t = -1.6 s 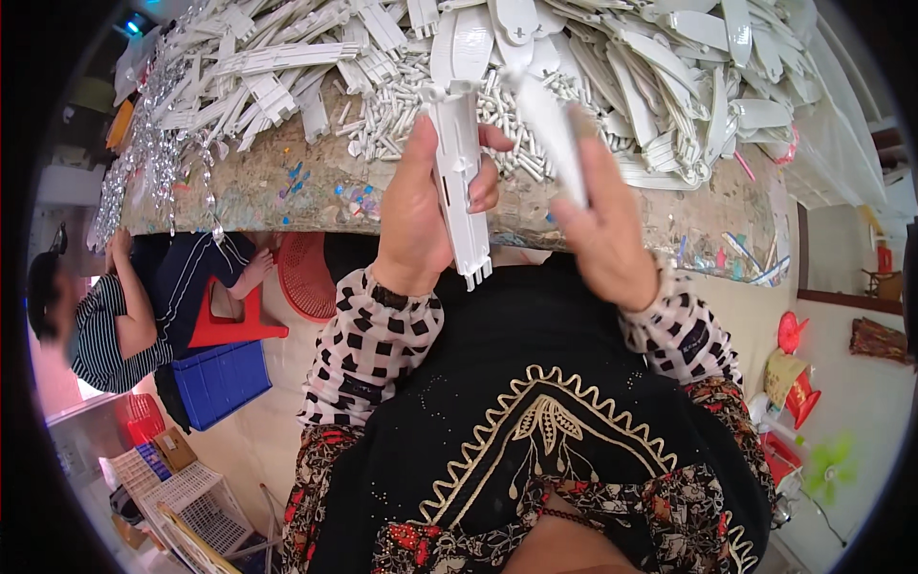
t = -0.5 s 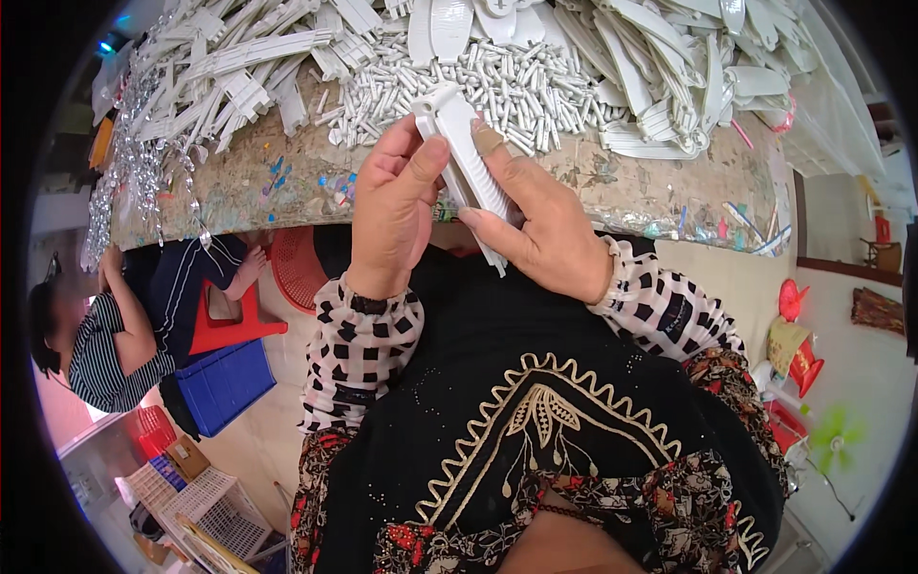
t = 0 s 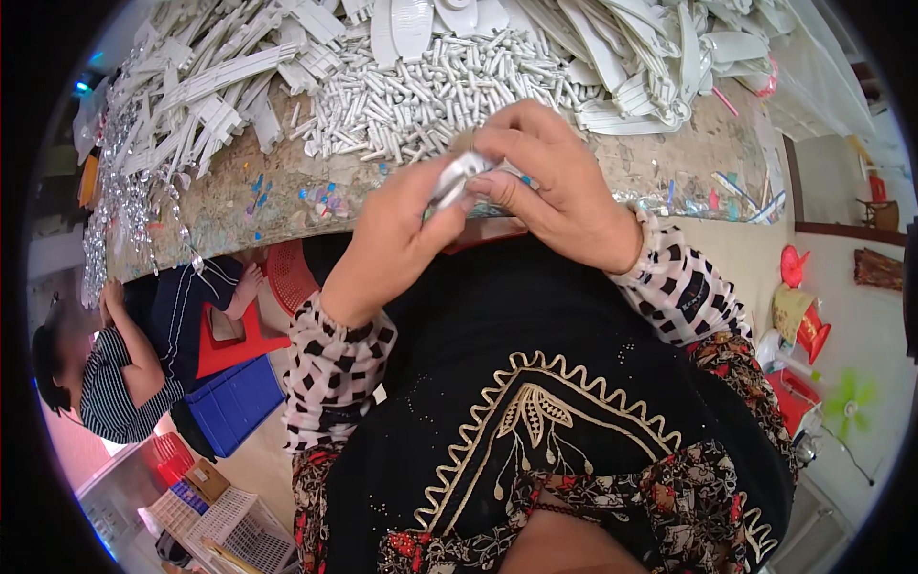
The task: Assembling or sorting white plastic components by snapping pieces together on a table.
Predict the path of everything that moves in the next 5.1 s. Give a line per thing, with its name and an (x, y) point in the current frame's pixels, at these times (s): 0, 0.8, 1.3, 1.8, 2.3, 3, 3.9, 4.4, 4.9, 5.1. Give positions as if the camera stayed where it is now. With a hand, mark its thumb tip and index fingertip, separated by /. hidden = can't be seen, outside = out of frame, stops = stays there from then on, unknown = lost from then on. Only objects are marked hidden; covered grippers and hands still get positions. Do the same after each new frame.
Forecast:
straight white ribbed plastic arm: (449, 184) (472, 200) (464, 168) (464, 170) (468, 174) (474, 175) hidden hidden hidden hidden
curved white plastic cover: (459, 189) (479, 213) (469, 180) (468, 184) (472, 185) (480, 183) (834, 175) hidden (757, 172) (771, 131)
small white plastic pin: hidden hidden (504, 105) (481, 150) hidden hidden hidden hidden hidden hidden
left hand: (457, 200)/(455, 167) (476, 241)/(458, 220) (444, 208)/(435, 189) (444, 209)/(436, 191) (450, 213)/(440, 187) (449, 210)/(449, 181) (599, 171)/(598, 162) (567, 181)/(573, 176) (578, 183)/(583, 183) (571, 191)/(578, 189)
right hand: (480, 187)/(475, 129) (522, 141)/(520, 125) (506, 117)/(500, 99) (486, 148)/(486, 128) (493, 148)/(488, 133) (423, 113)/(442, 117) (811, 222)/(800, 216) (888, 247)/(875, 229) (757, 219)/(762, 224) (783, 207)/(773, 202)

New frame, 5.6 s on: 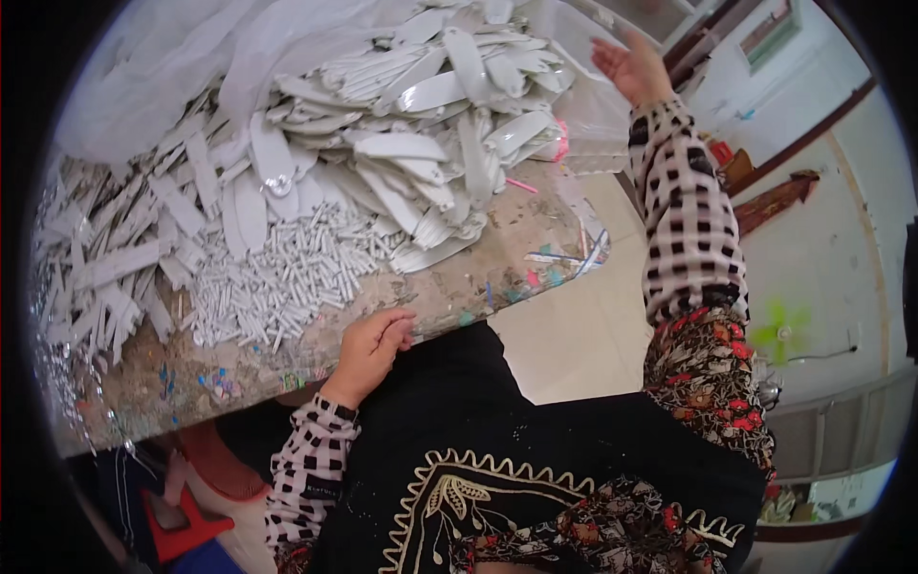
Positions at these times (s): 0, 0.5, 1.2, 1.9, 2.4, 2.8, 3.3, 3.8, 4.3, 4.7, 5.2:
curved white plastic cover: (273, 154) (273, 154) (282, 177) (315, 384) (341, 325) (343, 329) (312, 296) (326, 329) (349, 356) (313, 352) (317, 362)
curved white plastic cover: hidden hidden (258, 210) (254, 249) stops
straight white ribbed plastic arm: hidden hidden hidden hidden (176, 273) (169, 282) (297, 354) (343, 409) (268, 386) (295, 379) (295, 387)
left hand: (402, 322)/(410, 317) (408, 323)/(415, 318) (408, 326)/(414, 322) (289, 347)/(291, 336) (177, 284)/(167, 286) (165, 293)/(154, 285) (300, 414)/(280, 377) (338, 407)/(356, 387) (220, 341)/(267, 311) (256, 352)/(270, 313) (279, 372)/(272, 319)
right hand: (624, 28)/(608, 29) (332, 208)/(333, 191) (314, 183)/(310, 173) (336, 366)/(312, 375) (354, 326)/(337, 324) (354, 335)/(337, 328) (325, 282)/(290, 300) (338, 326)/(312, 341) (363, 394)/(333, 308) (353, 407)/(317, 338) (361, 413)/(321, 351)

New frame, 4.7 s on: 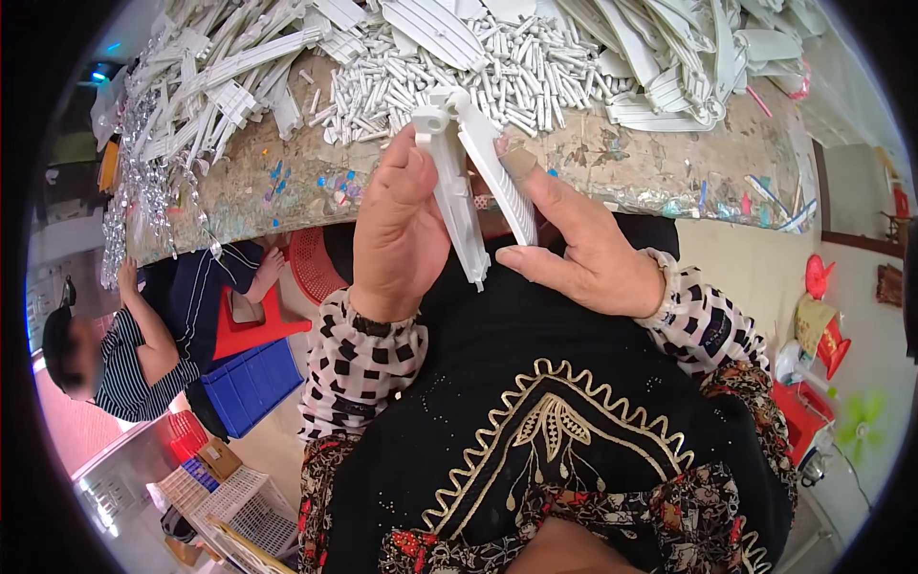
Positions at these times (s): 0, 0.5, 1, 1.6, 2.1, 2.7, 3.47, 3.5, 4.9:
curved white plastic cover: (495, 169) (495, 185) (466, 174) (523, 251) (504, 204) (521, 185) (520, 184) (519, 183) (658, 154)
straight white ribbed plastic arm: (453, 198) (451, 209) (445, 198) (522, 234) (493, 189) (516, 173) (517, 169) (517, 170) hidden
small white plastic pin: hidden hidden hidden hidden hidden (556, 125) (539, 156) (538, 157) hidden
left hand: (408, 147)/(444, 105) (436, 182)/(445, 112) (431, 153)/(448, 108) (531, 271)/(527, 233) (496, 232)/(477, 217) (494, 219)/(484, 189) (495, 215)/(486, 181) (495, 216)/(486, 181) (646, 149)/(635, 122)
right hand: (514, 258)/(503, 155) (519, 269)/(502, 172) (487, 259)/(478, 151) (551, 247)/(546, 208) (573, 139)/(569, 114) (557, 142)/(547, 116) (550, 168)/(543, 144) (551, 169)/(544, 145) (669, 234)/(654, 212)

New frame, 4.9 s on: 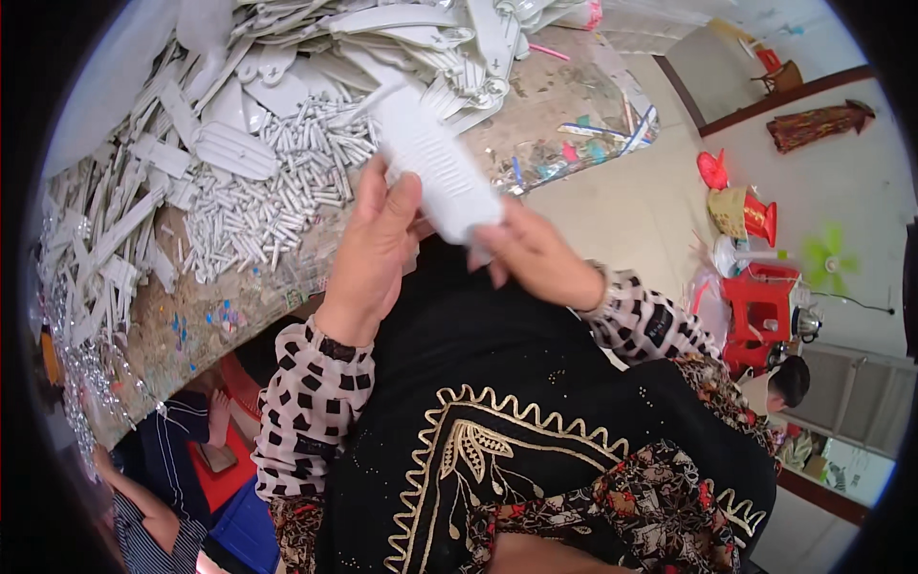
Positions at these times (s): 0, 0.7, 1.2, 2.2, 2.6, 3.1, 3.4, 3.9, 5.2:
curved white plastic cover: (435, 165) (757, 54) (812, 123) hidden hidden hidden hidden hidden hidden
curved white plastic cover: hidden hidden hidden outside outside outside (355, 202) (329, 312) (290, 233)
left hand: (406, 173)/(407, 148) (379, 206)/(392, 196) (386, 208)/(401, 199) (394, 211)/(405, 202) (403, 217)/(412, 208) (402, 214)/(411, 205) (360, 198)/(382, 194) (287, 278)/(293, 267) (203, 233)/(253, 181)
right hand: (480, 227)/(465, 215) (747, 99)/(730, 94) (716, 136)/(713, 123) outside outside outside (392, 204)/(384, 103) (341, 266)/(330, 296) (348, 287)/(318, 209)

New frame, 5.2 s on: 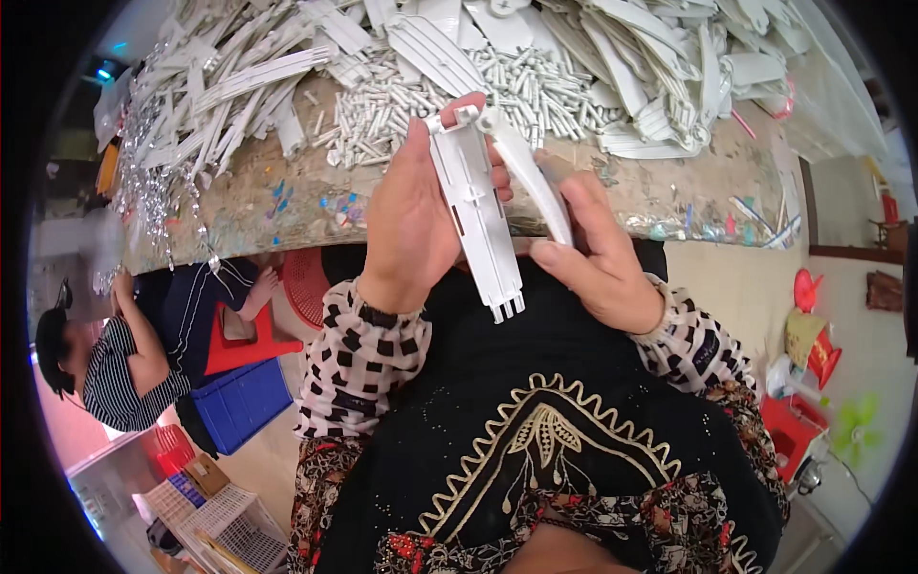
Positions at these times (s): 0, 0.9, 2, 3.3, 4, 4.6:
curved white plastic cover: (528, 172) (531, 179) (496, 181) (496, 205) (500, 209) (506, 208)
straight white ribbed plastic arm: (475, 212) (497, 202) (461, 152) (486, 195) (494, 197) (500, 199)
left hand: (405, 115)/(480, 95) (478, 146)/(476, 82) (509, 175)/(491, 112) (490, 224)/(472, 208) (488, 228)/(478, 201) (484, 230)/(478, 213)
right hand: (538, 251)/(537, 161) (543, 248)/(530, 176) (536, 220)/(539, 144) (548, 165)/(537, 154) (513, 185)/(514, 173) (458, 145)/(470, 144)

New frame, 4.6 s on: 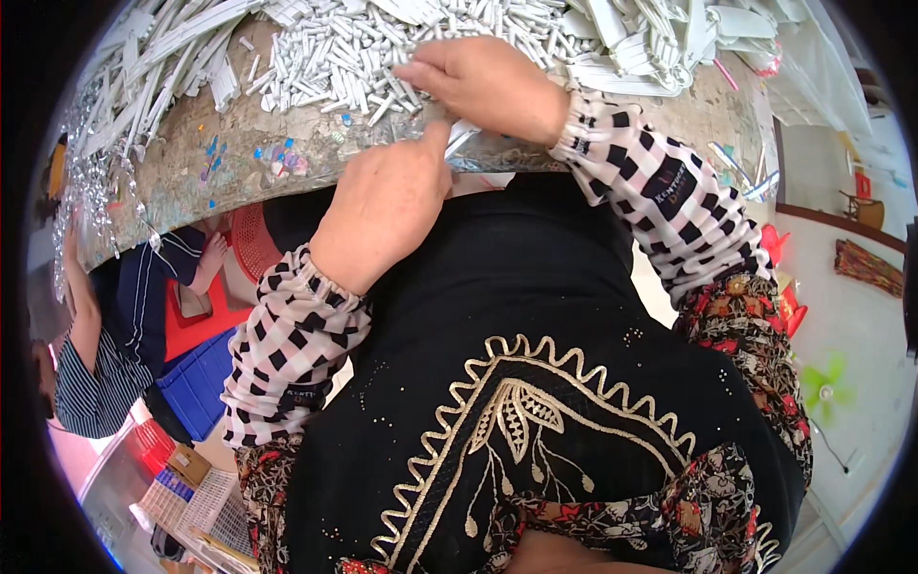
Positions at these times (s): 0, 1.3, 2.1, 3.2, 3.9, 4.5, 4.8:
curved white plastic cover: (462, 141) (833, 167) (857, 172) hidden hidden hidden hidden
curved white plastic cover: hidden hidden hidden hidden outside outside (487, 5)
left hand: (436, 167)/(428, 148) (562, 84)/(570, 87) (433, 76)/(468, 93) (424, 129)/(442, 117) (437, 134)/(452, 119) (457, 95)/(477, 88) (466, 60)/(492, 60)
right hand: (405, 72)/(420, 72) (801, 207)/(794, 202) (813, 190)/(808, 190) (870, 118)/(846, 107) outside outside outside

